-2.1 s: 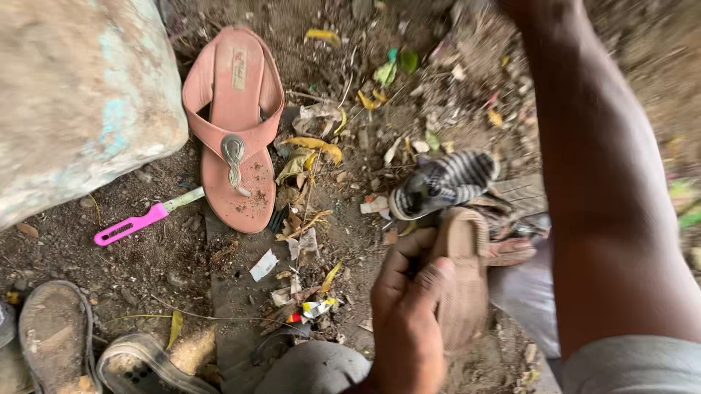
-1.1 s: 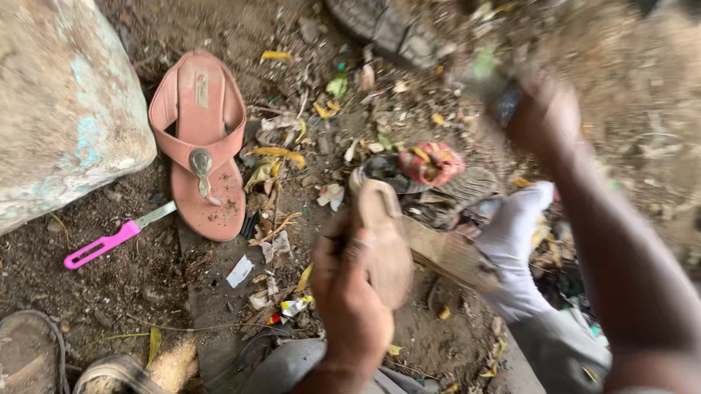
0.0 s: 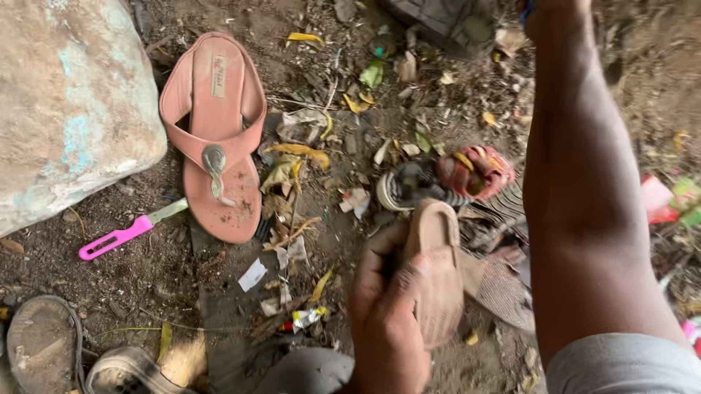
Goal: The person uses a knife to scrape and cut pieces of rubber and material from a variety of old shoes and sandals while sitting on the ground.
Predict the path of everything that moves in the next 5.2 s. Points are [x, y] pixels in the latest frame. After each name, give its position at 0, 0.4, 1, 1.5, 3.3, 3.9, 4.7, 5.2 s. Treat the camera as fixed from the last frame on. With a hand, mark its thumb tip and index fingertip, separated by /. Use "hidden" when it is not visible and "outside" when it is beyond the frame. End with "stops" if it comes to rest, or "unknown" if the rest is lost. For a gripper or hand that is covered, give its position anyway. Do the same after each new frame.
blue-handled knife: [536, 185] [527, 214] outside [480, 158] outside outside outside outside
small tan sole: [435, 274] [393, 269] [403, 252] [382, 251] hidden hidden hidden hidden
dirty white shoe: hidden [466, 201] [465, 217] [465, 217] outside outside outside outside
brown perforated sole: [498, 289] [498, 289] [498, 289] hidden hidden [418, 356] outside outside
dusty brown shoe piece: hidden hidden hidden hidden hidden [375, 369] [406, 391] outside
left hand: [418, 253]/[419, 224] [371, 260]/[373, 229] [380, 242]/[384, 211] [359, 244]/[358, 217] outside outside/[367, 350] outside outside

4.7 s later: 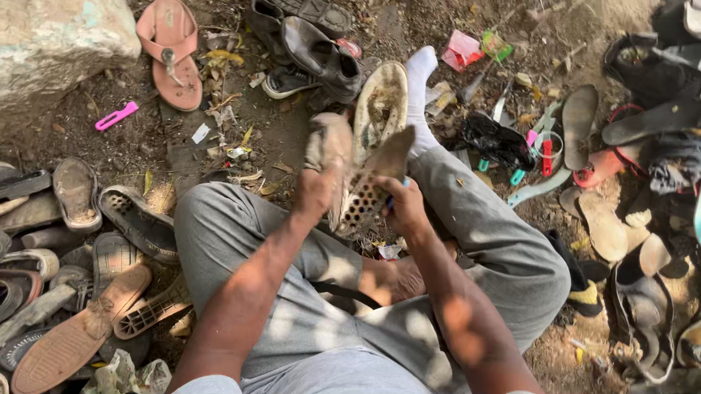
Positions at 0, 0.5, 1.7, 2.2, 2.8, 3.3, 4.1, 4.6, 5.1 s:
blue-handled knife: [403, 184] [452, 202] [416, 187] [434, 108] [391, 184] [397, 192] [371, 182] [374, 184] [372, 189]
dirty white shoe: [380, 115] [380, 115] [380, 138] [381, 85] [373, 64] stops
small orange and navy sandal: [370, 109] [370, 109] [342, 134] [325, 168] [319, 167] [337, 173] [334, 165] stops
brown perforated sole: [375, 184] [443, 174] hidden hidden hidden hidden hidden hidden hidden
dusty brown shoe piece: [328, 148] [175, 145] hidden hidden hidden hidden hidden hidden hidden
left hand: [336, 162]/[340, 177] [374, 130]/[370, 124] [341, 151]/[337, 154] [325, 190]/[309, 184] [325, 156]/[311, 166] [336, 173]/[334, 161] [340, 158]/[336, 161] [324, 173]/[319, 161] [320, 172]/[313, 171]
right hand: [381, 180]/[380, 184] [448, 180]/[447, 180] [393, 186]/[410, 183] [422, 97]/[417, 110] [378, 201]/[377, 190] [393, 204]/[389, 198] [372, 191]/[376, 181] [377, 193]/[379, 181] [376, 203]/[376, 190]

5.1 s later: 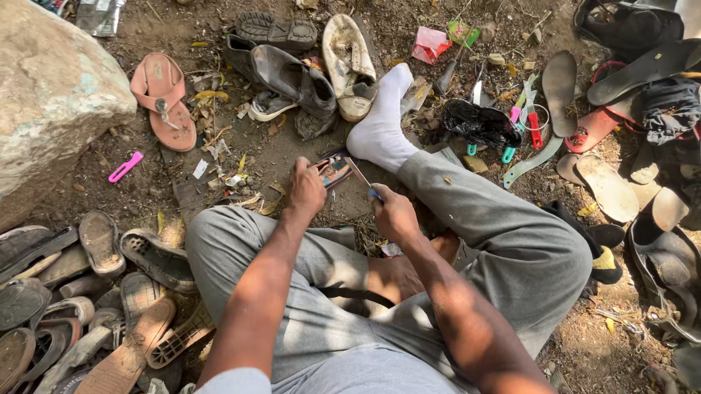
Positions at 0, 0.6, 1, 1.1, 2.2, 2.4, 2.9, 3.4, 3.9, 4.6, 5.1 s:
blue-handled knife: [367, 186] [370, 186] [355, 185] [348, 183] [357, 196] [348, 194] [381, 208] [384, 210] [378, 207] [370, 220] [370, 211]
small orange and navy sandal: [331, 171] [337, 179] [343, 169] [344, 171] [336, 171] [340, 170] [357, 169] [365, 172] [370, 176] [373, 177] [374, 181]
left hand: [318, 179]/[311, 179] [334, 189]/[328, 185] [335, 181]/[329, 185] [335, 181]/[329, 181] [323, 178]/[321, 176] [332, 186]/[328, 185] [346, 179]/[340, 175] [372, 193]/[370, 189] [378, 187]/[373, 187] [379, 182]/[377, 184] [375, 180]/[376, 183]
right hand: [372, 199]/[371, 187] [384, 199]/[377, 183] [369, 207]/[364, 190] [360, 205]/[357, 189] [370, 221]/[366, 209] [352, 207]/[352, 205] [383, 218]/[377, 215] [389, 221]/[382, 224] [379, 212]/[376, 213] [365, 234]/[368, 227] [362, 211]/[360, 213]

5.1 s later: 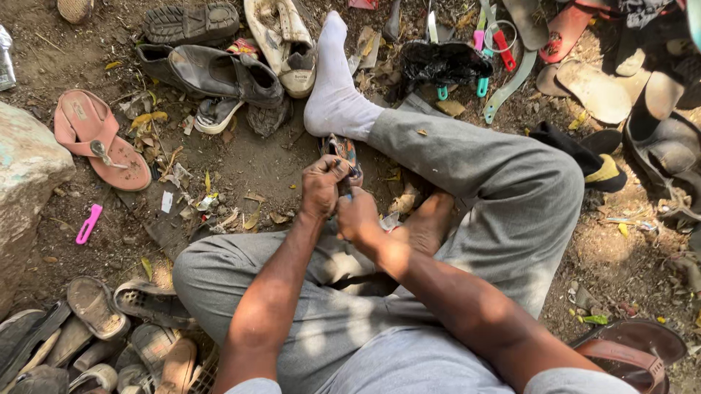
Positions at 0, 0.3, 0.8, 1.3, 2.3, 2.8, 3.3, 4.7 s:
blue-handled knife: [348, 193] [355, 210] [369, 201] [349, 180] [338, 159] [330, 160] [359, 211] [342, 167]
small orange and navy sandal: [343, 162] [349, 162] [321, 165] [308, 155] [304, 137] [306, 145] [309, 153] [308, 144]
left hand: [343, 160]/[346, 163] [341, 161]/[344, 164] [354, 184]/[352, 189] [330, 138]/[325, 142] [319, 139]/[313, 140] [298, 132]/[299, 132] [314, 143]/[307, 146] [297, 121]/[305, 120]
right hand: [340, 196]/[339, 198] [353, 228]/[351, 227] [369, 212]/[365, 207] [352, 194]/[352, 187] [339, 165]/[339, 161] [330, 165]/[329, 154] [358, 224]/[356, 212] [344, 180]/[337, 162]

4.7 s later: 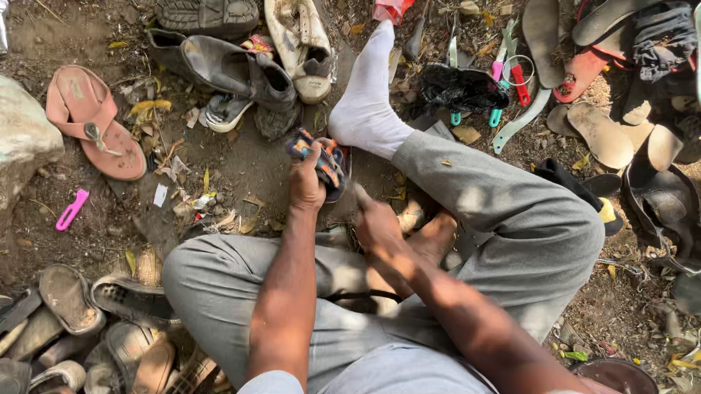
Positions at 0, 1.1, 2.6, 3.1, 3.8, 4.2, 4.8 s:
blue-handled knife: [357, 192] [363, 222] [350, 208] [372, 190] [336, 159] [337, 171] [325, 177]
small orange and navy sandal: [326, 165] [344, 165] [342, 180] [331, 183] [320, 182] [330, 186] [333, 171]
left hand: [318, 141]/[326, 141] [338, 204]/[344, 193] [365, 171]/[359, 174] [340, 178]/[315, 168] [327, 158]/[315, 162] [320, 161]/[312, 168] [311, 180]/[302, 188]
right hand: [359, 206]/[352, 186] [366, 232]/[359, 218] [342, 218]/[340, 219] [376, 207]/[376, 188] [344, 171]/[336, 161] [351, 193]/[344, 180] [347, 194]/[339, 179]

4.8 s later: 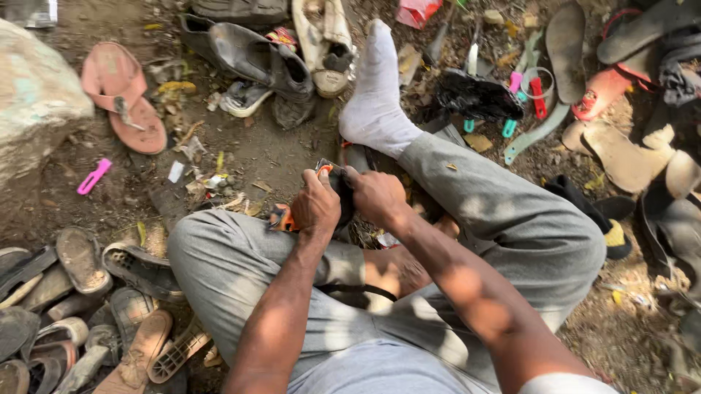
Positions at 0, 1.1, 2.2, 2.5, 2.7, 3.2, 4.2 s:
blue-handled knife: [341, 171] [350, 191] [392, 200] [425, 185] [413, 178] [402, 188] [388, 185]
small orange and navy sandal: [348, 164] [355, 171] [355, 171] [355, 171] [356, 165] [252, 193] hidden
black and orange sandal upper: hidden [328, 219] [272, 82] hidden hidden hidden hidden
left hand: [327, 172]/[317, 180] [321, 199]/[314, 206] [275, 104]/[269, 103] [419, 146]/[406, 131] [359, 170]/[350, 175] [242, 211]/[254, 209] [289, 157]/[285, 132]
right hand: [360, 190]/[353, 174] [369, 208]/[358, 198] [415, 211]/[410, 191] [430, 202]/[429, 185] [418, 194]/[415, 174] [406, 203]/[404, 185] [394, 197]/[391, 182]

